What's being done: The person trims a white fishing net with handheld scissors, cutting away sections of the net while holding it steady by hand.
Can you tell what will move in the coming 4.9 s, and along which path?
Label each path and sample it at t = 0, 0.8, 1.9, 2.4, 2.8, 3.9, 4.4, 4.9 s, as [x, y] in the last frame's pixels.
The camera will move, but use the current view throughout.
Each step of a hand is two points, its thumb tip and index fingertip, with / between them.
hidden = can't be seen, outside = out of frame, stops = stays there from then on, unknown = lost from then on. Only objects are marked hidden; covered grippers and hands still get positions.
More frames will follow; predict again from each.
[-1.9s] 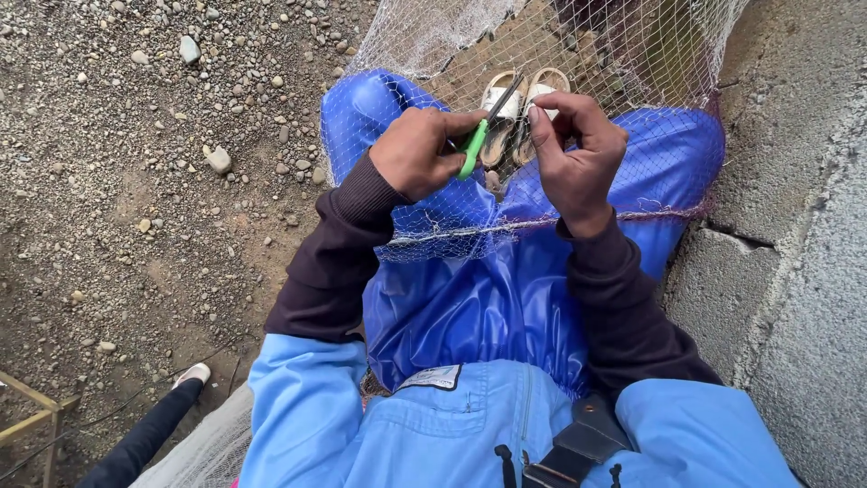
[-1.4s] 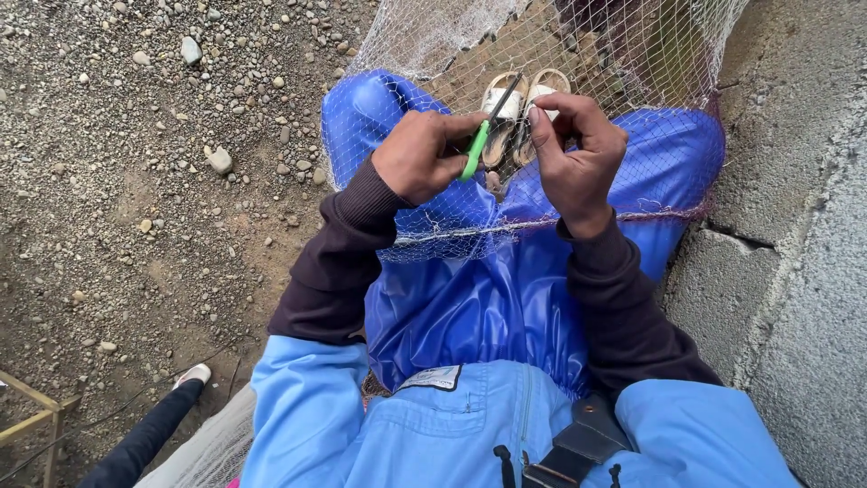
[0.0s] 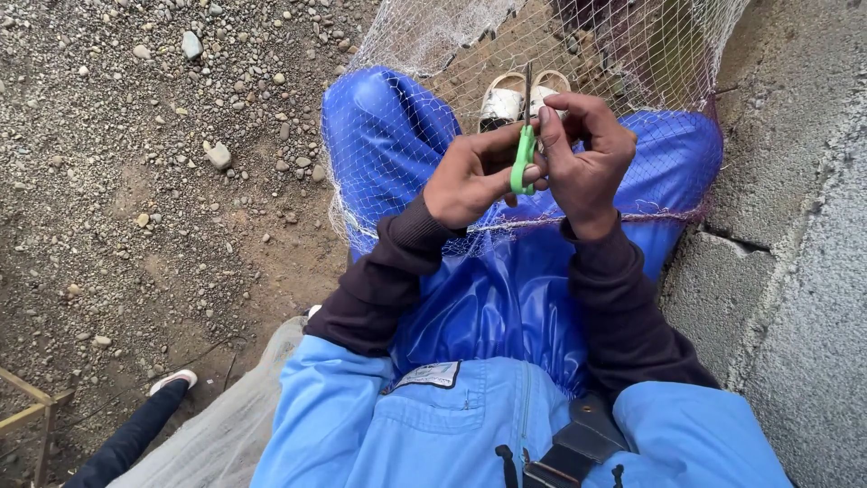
green-handled scissors: [526, 136] [524, 132] [519, 119] [518, 122] [517, 120] [519, 121] [515, 140] [458, 129]
left hand: [535, 173]/[543, 126] [528, 170]/[544, 120] [520, 158]/[541, 111] [518, 161]/[541, 115] [519, 156]/[540, 117] [517, 155]/[540, 115] [513, 178]/[539, 135] [441, 164]/[455, 120]

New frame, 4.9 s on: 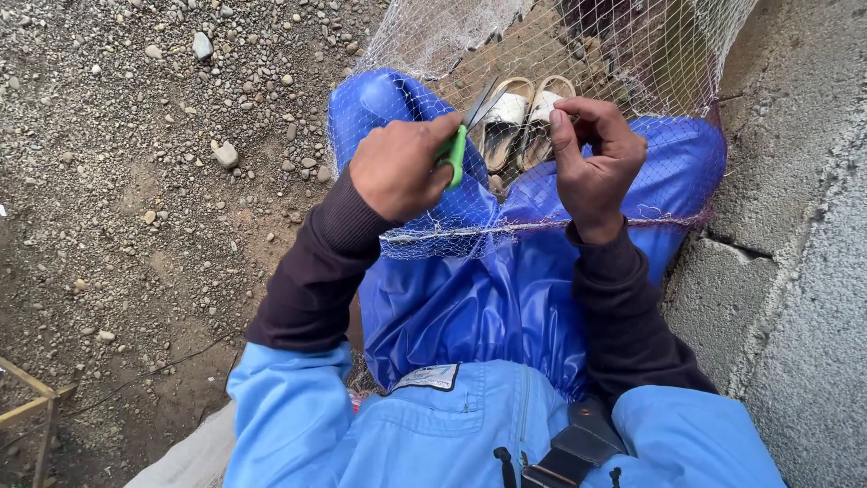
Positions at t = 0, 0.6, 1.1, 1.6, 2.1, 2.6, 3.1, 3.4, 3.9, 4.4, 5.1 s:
green-handled scissors: [463, 130] [471, 102] [469, 118] [477, 136] [475, 137] [486, 130] [492, 127] [495, 126] [480, 136] stops
white fishing net: [551, 107] [554, 102] [553, 103] [537, 95] [538, 105] stops
left hand: [446, 165]/[460, 121] [459, 111]/[459, 95] [450, 129]/[453, 129] [447, 175]/[476, 135] [442, 164]/[465, 141] [446, 149]/[477, 127] [467, 131]/[469, 126] [468, 128]/[472, 125] [442, 149]/[472, 129] [442, 148]/[477, 129] [447, 155]/[480, 131]
right hand: [557, 109]/[559, 108] [555, 109]/[564, 104] [553, 112]/[559, 108] [514, 103]/[510, 84] [522, 115]/[519, 114] [524, 117]/[519, 116] [522, 126]/[524, 112] [524, 126]/[524, 112] [524, 116]/[521, 117] [523, 119]/[521, 120] [524, 123]/[524, 123]

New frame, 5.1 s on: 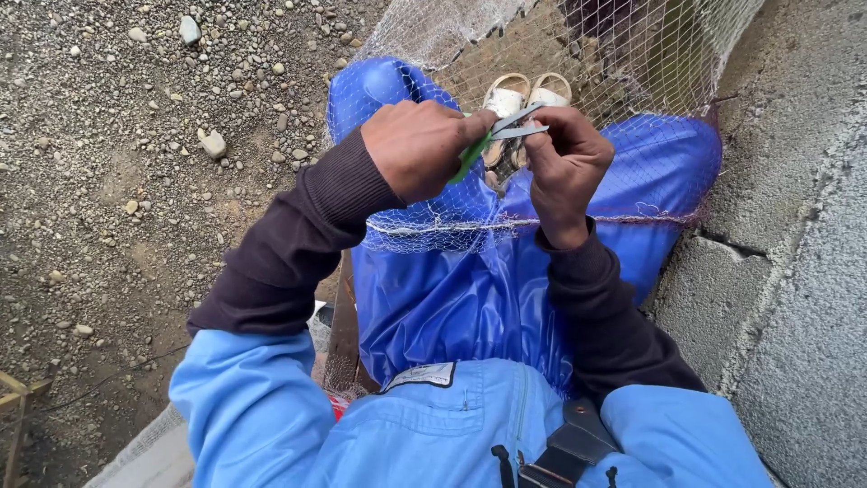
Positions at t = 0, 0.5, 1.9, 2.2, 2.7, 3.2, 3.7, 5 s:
green-handled scissors: [488, 136] [419, 143] [466, 168] [482, 163] [492, 151] [482, 160] [493, 153] [479, 145]
white fishing net: [539, 104] [542, 97] [525, 90] stops
left hand: [450, 151]/[483, 128] [407, 180]/[431, 122] [459, 217]/[484, 157] [482, 210]/[499, 150] [496, 194]/[508, 132] [477, 205]/[495, 147] [492, 200]/[511, 138] [476, 181]/[490, 133]
right hand: [528, 121]/[528, 120] [509, 152]/[516, 149] [521, 99]/[521, 84] [516, 99]/[521, 94] [519, 102]/[527, 100] stops

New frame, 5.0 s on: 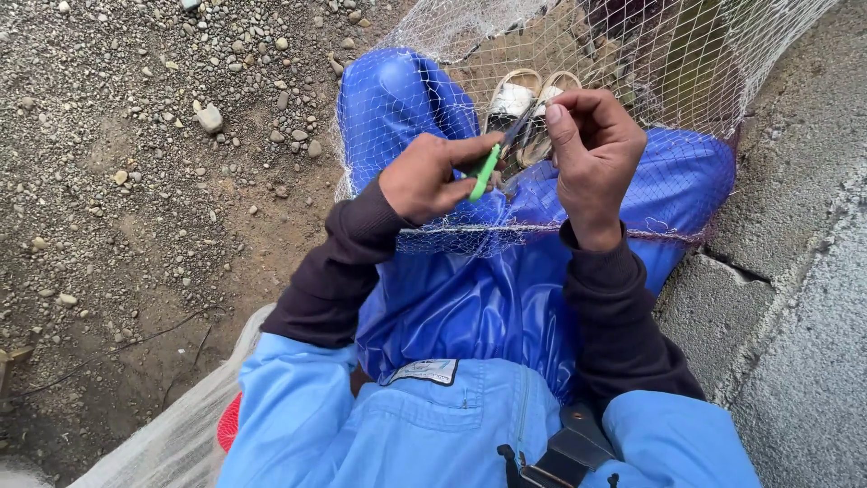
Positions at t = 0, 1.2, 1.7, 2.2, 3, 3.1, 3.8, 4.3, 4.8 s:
green-handled scissors: [497, 148] [480, 225] [483, 146] [509, 121] [531, 111] stops
white fishing net: [549, 102] [564, 100] [564, 100] [574, 93] [583, 91] [580, 91] [579, 93] [579, 93] [590, 90]
left hand: [491, 183]/[510, 137] [468, 247]/[506, 212] [449, 178]/[498, 136] [473, 143]/[510, 117] [497, 133]/[540, 102] [499, 135]/[540, 106] [502, 131]/[544, 107] [491, 136]/[529, 112] [500, 128]/[535, 106]
right hand: [549, 111]/[555, 104] [743, 156]/[750, 165] [619, 158]/[634, 125] [581, 87]/[583, 84] [588, 95]/[591, 92] [585, 95]/[591, 91] [585, 95]/[589, 94] [585, 87]/[615, 43] [611, 86]/[608, 83]

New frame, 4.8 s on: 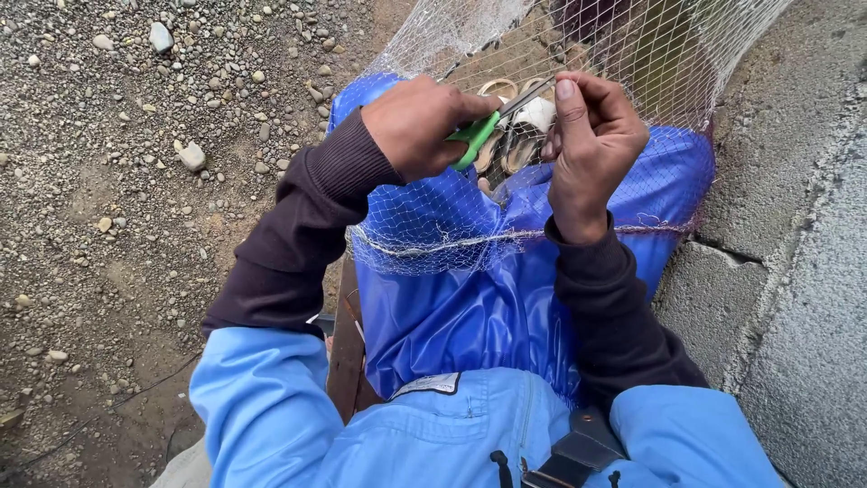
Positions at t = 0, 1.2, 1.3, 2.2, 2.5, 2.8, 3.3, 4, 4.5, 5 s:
green-handled scissors: [494, 118] [483, 100] [487, 97] [472, 116] [476, 114] [475, 121] [498, 111] [498, 109] [459, 135] [479, 117]
left hand: [468, 136]/[499, 111] [443, 108]/[482, 95] [445, 101]/[481, 96] [437, 124]/[460, 121] [439, 127]/[459, 124] [445, 140]/[476, 119] [471, 127]/[497, 114] [468, 127]/[505, 108] [422, 152]/[458, 137] [445, 124]/[467, 121]
right hand: [565, 86]/[562, 83] [542, 86]/[542, 83] [542, 86]/[545, 80] [600, 133]/[641, 101] [568, 117]/[573, 91] [555, 77]/[553, 70] [559, 82]/[562, 78] [556, 85]/[559, 81] [620, 111]/[658, 88] [552, 122]/[556, 110]

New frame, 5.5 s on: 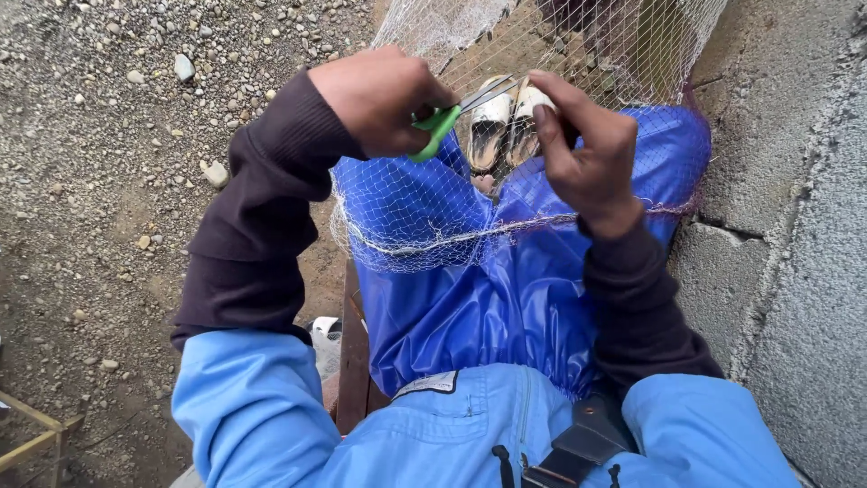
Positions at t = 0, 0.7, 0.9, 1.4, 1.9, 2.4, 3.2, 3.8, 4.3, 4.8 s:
green-handled scissors: [457, 111] [449, 135] [464, 115] [496, 91] [499, 89] [496, 93] [372, 84] [435, 218] [460, 226] [445, 132]
white fishing net: [526, 87] [528, 80] [534, 79] [546, 78] [548, 79] [556, 78] [552, 80] [556, 101] [567, 127] [574, 133]
left hand: [419, 129]/[449, 113] [408, 156]/[458, 126] [430, 137]/[465, 112] [472, 104]/[490, 93] [474, 104]/[493, 95] [472, 110]/[483, 110] [395, 137]/[400, 62] [455, 243]/[447, 196] [477, 257]/[478, 207] [469, 175]/[468, 111]
right hand: [535, 105]/[534, 77] [551, 47]/[550, 39] [558, 40]/[564, 33] [552, 35]/[556, 33] [544, 38]/[548, 37] [547, 36]/[552, 31] [588, 187]/[603, 177] [620, 224]/[620, 219] [695, 269]/[697, 262] [688, 260]/[706, 227]

